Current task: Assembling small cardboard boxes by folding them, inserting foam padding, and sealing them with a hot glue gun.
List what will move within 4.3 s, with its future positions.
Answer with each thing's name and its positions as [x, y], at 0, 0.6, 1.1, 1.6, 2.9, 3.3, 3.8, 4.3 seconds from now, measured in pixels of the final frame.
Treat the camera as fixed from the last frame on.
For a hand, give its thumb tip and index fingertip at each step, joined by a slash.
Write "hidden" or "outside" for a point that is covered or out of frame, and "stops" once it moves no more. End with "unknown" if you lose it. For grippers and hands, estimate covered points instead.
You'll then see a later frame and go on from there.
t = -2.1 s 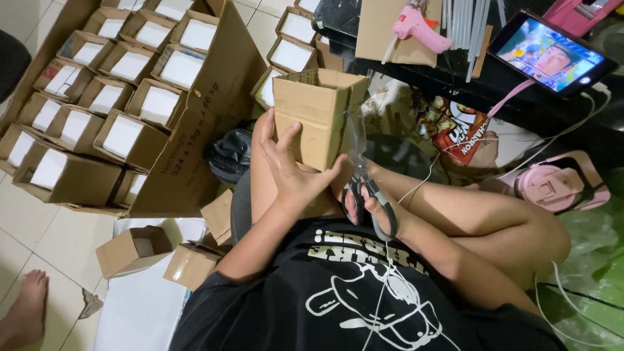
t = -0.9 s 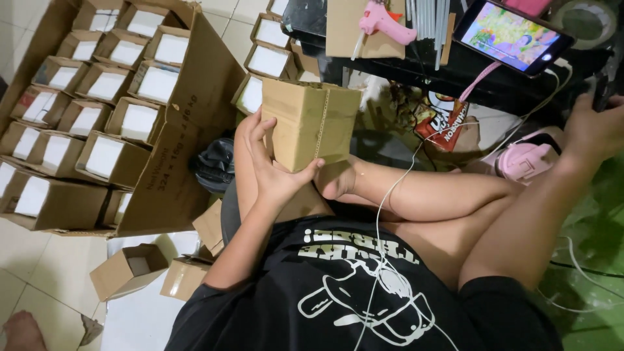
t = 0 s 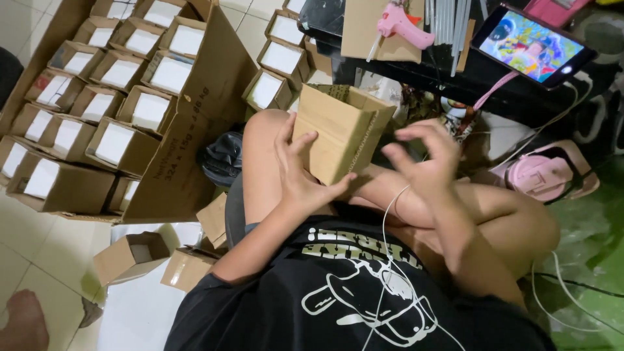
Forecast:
folded brown cardboard sleeve: [341, 132] [347, 135] [334, 130] [307, 190] [286, 148] [309, 156] stops
white foam block: hidden [354, 109] [343, 141] [332, 175] hidden hidden hidden hidden
strip of clear tape: hidden [392, 138] [388, 144] [404, 146] [432, 122] [407, 149] [420, 148] [412, 147]
left hand: [357, 174]/[315, 133] [359, 172]/[334, 149] [338, 172]/[292, 121] [267, 204]/[287, 134] [269, 175]/[254, 115] [289, 172]/[283, 121] [290, 174]/[287, 123] [286, 170]/[282, 122]
right hand: [388, 142]/[401, 134] [379, 149]/[385, 147] [408, 131]/[407, 141] [461, 110]/[465, 115] [448, 122]/[451, 115] [415, 132]/[406, 140] [427, 127]/[417, 136] [463, 106]/[407, 111]

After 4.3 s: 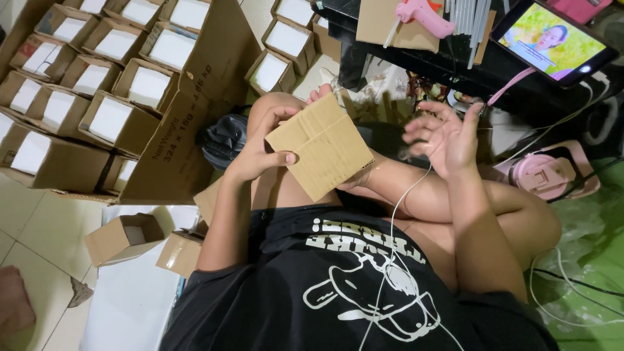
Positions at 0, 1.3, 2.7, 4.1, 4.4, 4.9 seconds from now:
folded brown cardboard sleeve: [319, 146] [308, 141] stops
strip of clear tape: [425, 144] hidden hidden [404, 126] [406, 121] [401, 121]
left hand: [295, 159]/[293, 109] [281, 149]/[283, 107] stops
right hand: [483, 106]/[423, 106] [388, 146]/[390, 150] [396, 141]/[392, 116] [406, 123]/[398, 116] [411, 123]/[399, 115] [405, 122]/[405, 113]

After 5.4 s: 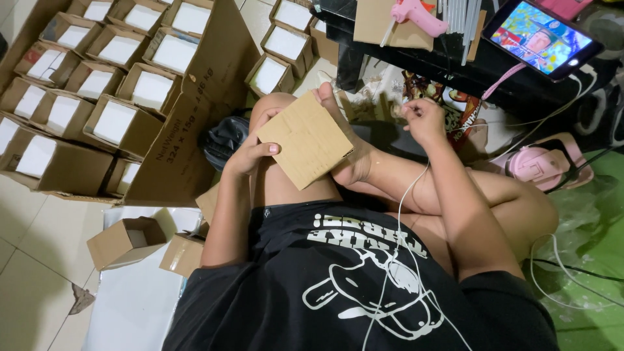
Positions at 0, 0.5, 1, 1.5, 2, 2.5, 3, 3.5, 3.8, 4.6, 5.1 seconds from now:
folded brown cardboard sleeve: [305, 139] [305, 140] [305, 141] [305, 141] [304, 141] [305, 140] [304, 140] [305, 140] [307, 141] [365, 89] [414, 116]
strip of clear tape: [402, 111] [406, 114] [411, 101] [407, 105] [411, 101] [421, 97] [413, 101] [416, 107] [417, 110] hidden hidden
left hand: [276, 148]/[282, 108] [276, 147]/[283, 108] [276, 147]/[282, 108] [277, 148]/[283, 108] [276, 147]/[282, 108] [276, 147]/[282, 108] [275, 147]/[282, 107] [276, 147]/[283, 107] [280, 147]/[286, 108] [355, 122]/[315, 78] [385, 165]/[361, 102]
right hand: [405, 109]/[401, 108] [405, 111]/[400, 108] [405, 96]/[415, 118] [404, 103]/[402, 106] [411, 96]/[406, 105] [416, 110]/[420, 86] [406, 108]/[416, 98] [416, 101]/[414, 104] [418, 110]/[427, 94] [422, 120]/[407, 84] [424, 157]/[445, 109]

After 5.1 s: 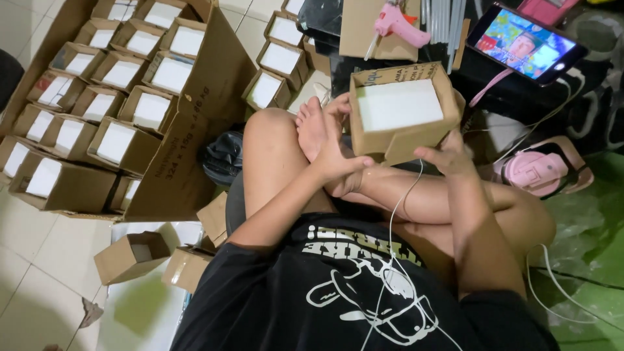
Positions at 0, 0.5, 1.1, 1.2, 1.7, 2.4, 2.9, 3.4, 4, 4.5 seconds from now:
folded brown cardboard sleeve: [402, 117] [386, 113] [374, 108] [373, 108] [357, 128] [321, 164] [328, 153] [322, 157] [287, 177] [299, 182]
white foam block: [400, 104] [384, 112] [369, 103] [361, 100] [333, 124] [322, 149] [334, 153] [348, 159] [334, 140] [339, 136]
left hand: [374, 166]/[347, 107] [379, 155]/[337, 86] [371, 143]/[321, 86] [360, 144]/[312, 84] [314, 157]/[313, 136] [282, 167]/[297, 154] [287, 150]/[298, 146] [300, 157]/[269, 113] [202, 162]/[220, 180] [242, 196]/[243, 174]
right hand: [417, 157]/[433, 110] [390, 164]/[408, 110] [373, 156]/[417, 98] [395, 146]/[418, 99] [421, 102]/[439, 97] [381, 140]/[366, 112] [342, 175]/[346, 135] [336, 181]/[343, 148] [354, 151]/[357, 132] [356, 150]/[362, 133]

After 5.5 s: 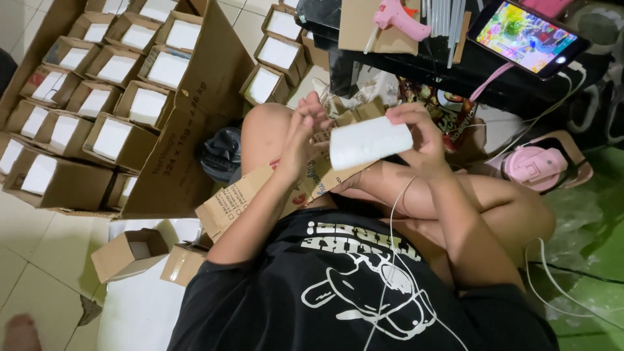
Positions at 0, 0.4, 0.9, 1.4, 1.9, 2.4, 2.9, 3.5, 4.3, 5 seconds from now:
white foam block: [371, 142] [366, 162] [364, 144] [342, 138] [342, 142] [355, 134] [330, 99] [349, 99] stops
pink hot glue gun: [396, 17] [396, 17] [396, 17] [396, 17] [395, 8] outside [509, 62] [412, 120] [394, 125] [395, 128]
left hand: [311, 118]/[323, 109] [356, 156]/[365, 128] [370, 161]/[347, 117] [328, 131]/[326, 106] [332, 135]/[335, 112] [342, 145]/[335, 107] [315, 95]/[356, 99] [331, 90]/[336, 73] [334, 89]/[340, 74] [336, 88]/[340, 72]
right hand: [387, 142]/[390, 121] [384, 153]/[378, 131] [385, 152]/[379, 106] [393, 96]/[395, 84] [402, 28]/outside outside [557, 73]/[494, 61] [435, 119]/[392, 132] [396, 133]/[398, 142] [401, 141]/[402, 138]

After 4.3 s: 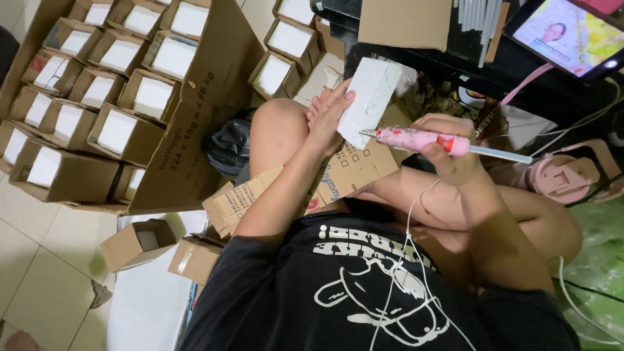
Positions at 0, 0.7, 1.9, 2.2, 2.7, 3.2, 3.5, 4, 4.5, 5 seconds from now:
pink hot glue gun: [424, 140] [427, 145] [446, 121] [451, 115] [462, 114] [459, 113] [452, 121] [442, 134] [437, 138] [436, 136]
right hand: [422, 145]/[421, 151] [429, 155]/[426, 148] [445, 128]/[445, 127] [455, 127]/[451, 126] [464, 123]/[456, 126] [461, 121]/[449, 133] [458, 122]/[450, 135] [447, 129]/[441, 145] [438, 138]/[442, 146] [438, 142]/[441, 141]

